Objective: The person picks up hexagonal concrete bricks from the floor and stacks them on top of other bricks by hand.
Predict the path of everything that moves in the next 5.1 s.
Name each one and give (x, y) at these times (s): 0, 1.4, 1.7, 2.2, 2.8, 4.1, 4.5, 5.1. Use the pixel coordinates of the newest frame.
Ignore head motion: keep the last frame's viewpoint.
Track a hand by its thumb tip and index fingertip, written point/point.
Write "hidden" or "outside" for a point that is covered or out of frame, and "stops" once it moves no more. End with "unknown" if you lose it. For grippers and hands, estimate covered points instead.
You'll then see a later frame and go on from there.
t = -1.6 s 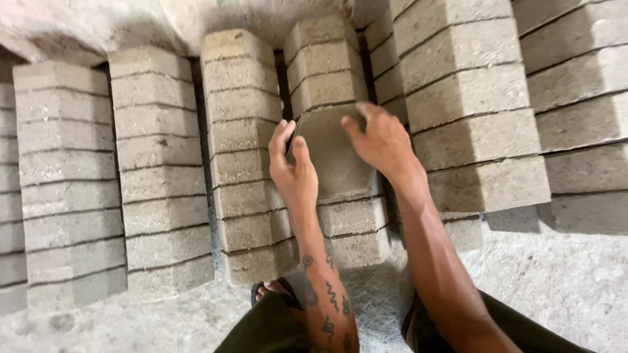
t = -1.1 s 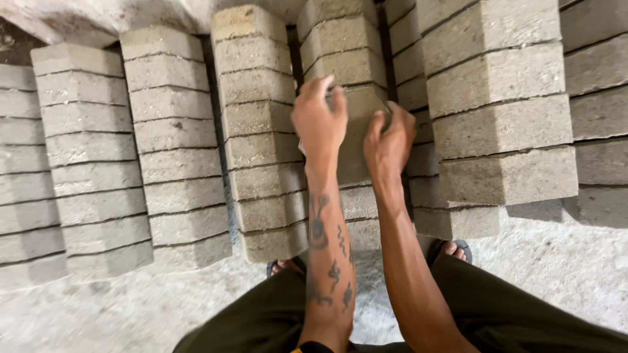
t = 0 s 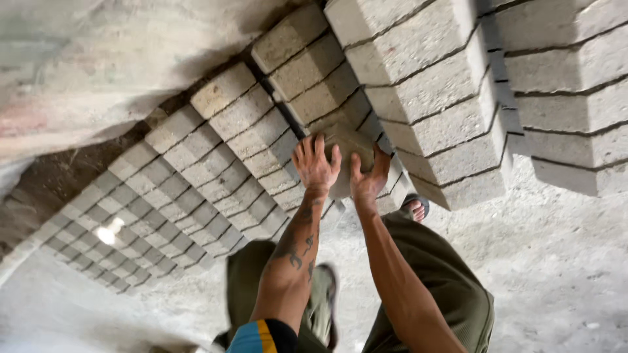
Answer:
hexagonal concrete brick: (345, 152) (346, 179) (341, 181) (345, 186) (354, 174) (325, 137) (294, 90) (291, 82)
left hand: (337, 147)/(322, 135) (339, 154)/(327, 148) (324, 177)/(306, 163) (345, 159)/(337, 139) (353, 147)/(347, 131) (319, 92)/(307, 75) (284, 39)/(271, 20) (284, 31)/(276, 18)
right hand: (352, 153)/(373, 143) (369, 159)/(383, 148) (368, 170)/(370, 155) (363, 197)/(373, 192) (366, 183)/(380, 183) (339, 160)/(357, 153) (303, 119)/(329, 112) (300, 118)/(323, 105)

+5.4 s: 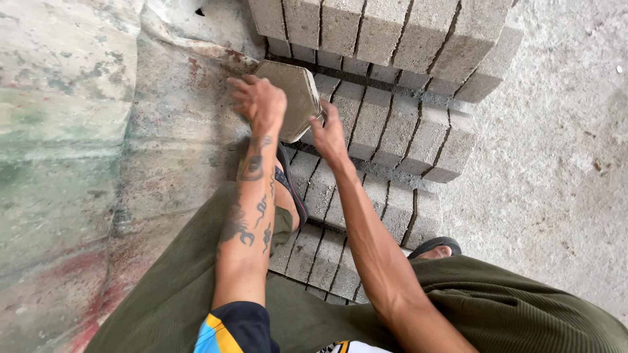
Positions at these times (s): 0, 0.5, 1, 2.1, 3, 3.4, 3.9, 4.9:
hexagonal concrete brick: (287, 100) (282, 88) stops
hexagonal concrete brick: (474, 39) (474, 39) (474, 39) (483, 8) (346, 95) (269, 76) (271, 87) (268, 88)
hexagonal concrete brick: (427, 34) (427, 34) (427, 34) (427, 34) (427, 34) (427, 34) (427, 34) outside
left hand: (265, 82)/(244, 78) (417, 125)/(401, 127) (439, 74)/(439, 75) (430, 78)/(437, 71) (308, 88)/(306, 80) (228, 62)/(238, 51) (229, 70)/(243, 58) (418, 31)/(401, 57)
right hand: (312, 118)/(321, 100) (442, 101)/(428, 118) (426, 81)/(431, 87) outside (377, 79)/(373, 52) (303, 85)/(308, 48) (299, 93)/(311, 64) outside

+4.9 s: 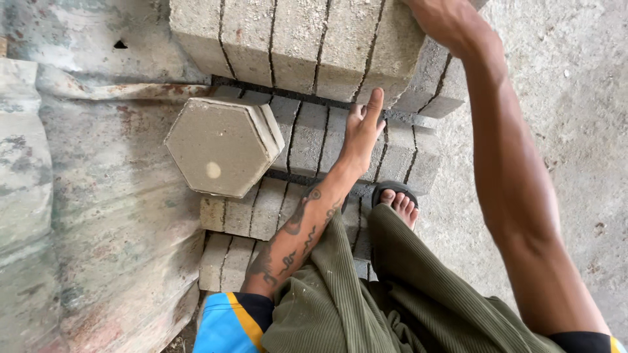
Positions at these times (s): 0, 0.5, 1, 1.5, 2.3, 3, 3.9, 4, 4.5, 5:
hexagonal concrete brick: (392, 49) (415, 55) (368, 164) (196, 159) (196, 161) (189, 169) (189, 169) (189, 169) (189, 169) hidden
hexagonal concrete brick: (345, 47) (345, 47) (345, 47) (345, 47) (345, 47) (350, 45) (327, 164) (293, 180) (210, 192) (181, 193)
left hand: (380, 92)/(363, 97) (376, 97)/(379, 92) (305, 177)/(323, 163) (105, 161)/(144, 130) (117, 141)/(161, 117) (345, 92)/(341, 113) (263, 237)/(252, 161) (224, 246)/(212, 177) (103, 278)/(118, 197) (124, 272)/(116, 208)
right hand: (446, 24)/(423, 27) outside/(421, 7) (432, 165)/(415, 133) (237, 213)/(264, 154) (244, 180)/(252, 123) outside (396, 196)/(397, 123) (355, 226)/(375, 134) (275, 231)/(283, 166) (230, 246)/(218, 136)

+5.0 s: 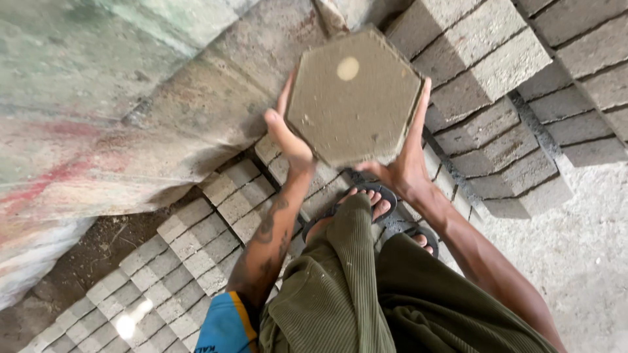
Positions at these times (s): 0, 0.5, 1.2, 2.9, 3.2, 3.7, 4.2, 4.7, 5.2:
hexagonal concrete brick: (493, 75) (493, 75) (493, 75) (493, 75) (493, 75) (493, 75) (513, 71) (496, 76) (540, 134)
left hand: (266, 115)/(293, 68) (253, 87)/(298, 58) (358, 162)/(374, 140) outside (509, 46)/(514, 36) (470, 84)/(426, 105) (457, 89)/(434, 101) (423, 83)/(416, 100) (444, 114)/(463, 117)
right hand: (343, 165)/(430, 81) (356, 146)/(424, 60) (442, 154)/(440, 123) unknown

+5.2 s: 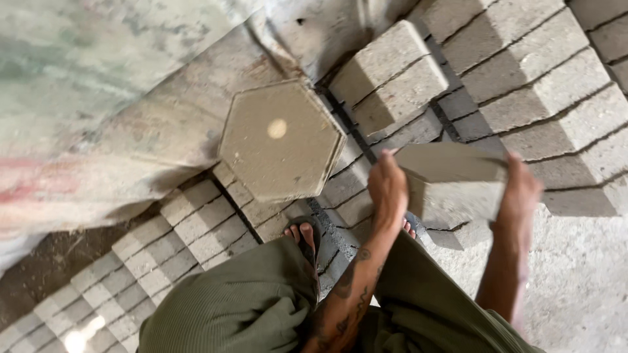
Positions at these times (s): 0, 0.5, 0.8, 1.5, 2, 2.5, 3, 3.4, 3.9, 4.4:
hexagonal concrete brick: (453, 183) (289, 208) (220, 172) (251, 148) (267, 151) (243, 145) stops
hexagonal concrete brick: (400, 98) (400, 98) (400, 98) (400, 98) (400, 98) (400, 98) (404, 90) (400, 96) (432, 137) (382, 128)
left hand: (381, 155)/(400, 157) (176, 156)/(262, 106) (134, 126)/(219, 95) (166, 172)/(196, 129) (169, 170)/(206, 139) (296, 270)/(271, 240) (391, 87)/(352, 117) (384, 84)/(344, 112) (436, 122)/(370, 121) (278, 266)/(248, 83)
right hand: (517, 153)/(483, 156) (407, 173)/(404, 127) (322, 213)/(351, 150) (314, 203)/(365, 130) (311, 201)/(361, 127) (345, 188)/(357, 118) (425, 41)/(425, 55) (432, 33)/(426, 57) (474, 88)/(462, 102) (508, 134)/(489, 64)

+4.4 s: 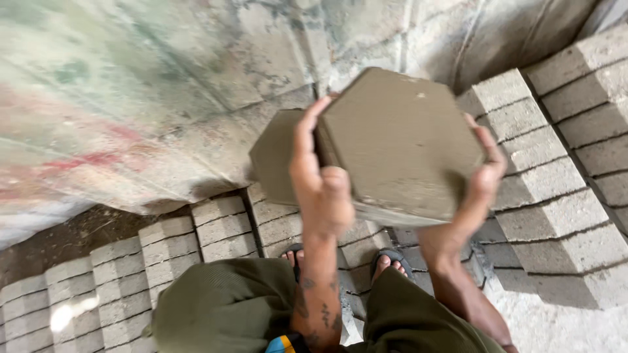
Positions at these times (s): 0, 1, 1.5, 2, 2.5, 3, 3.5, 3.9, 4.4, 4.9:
hexagonal concrete brick: (397, 147) (284, 152) (284, 142) (291, 151) (288, 151) (283, 152) stops
hexagonal concrete brick: (405, 132) (405, 132) (405, 132) (405, 132) (405, 132) (405, 132) (404, 132) (429, 158) (422, 143) (238, 128)
left hand: (330, 174)/(328, 104) (189, 153)/(233, 111) (198, 168)/(222, 117) (207, 195)/(217, 138) (209, 199)/(210, 152) (392, 186)/(395, 168) (400, 127)/(365, 146) (425, 143)/(396, 137) (405, 166)/(369, 85) (168, 153)/(204, 102)
right hand: (478, 172)/(471, 131) (344, 81)/(304, 67) (318, 54)/(279, 75) (335, 62)/(328, 101) (329, 66)/(288, 89) (403, 98)/(384, 99) (418, 104)/(435, 114) (455, 141)/(455, 139) (499, 206)/(554, 182) (280, 215)/(340, 150)

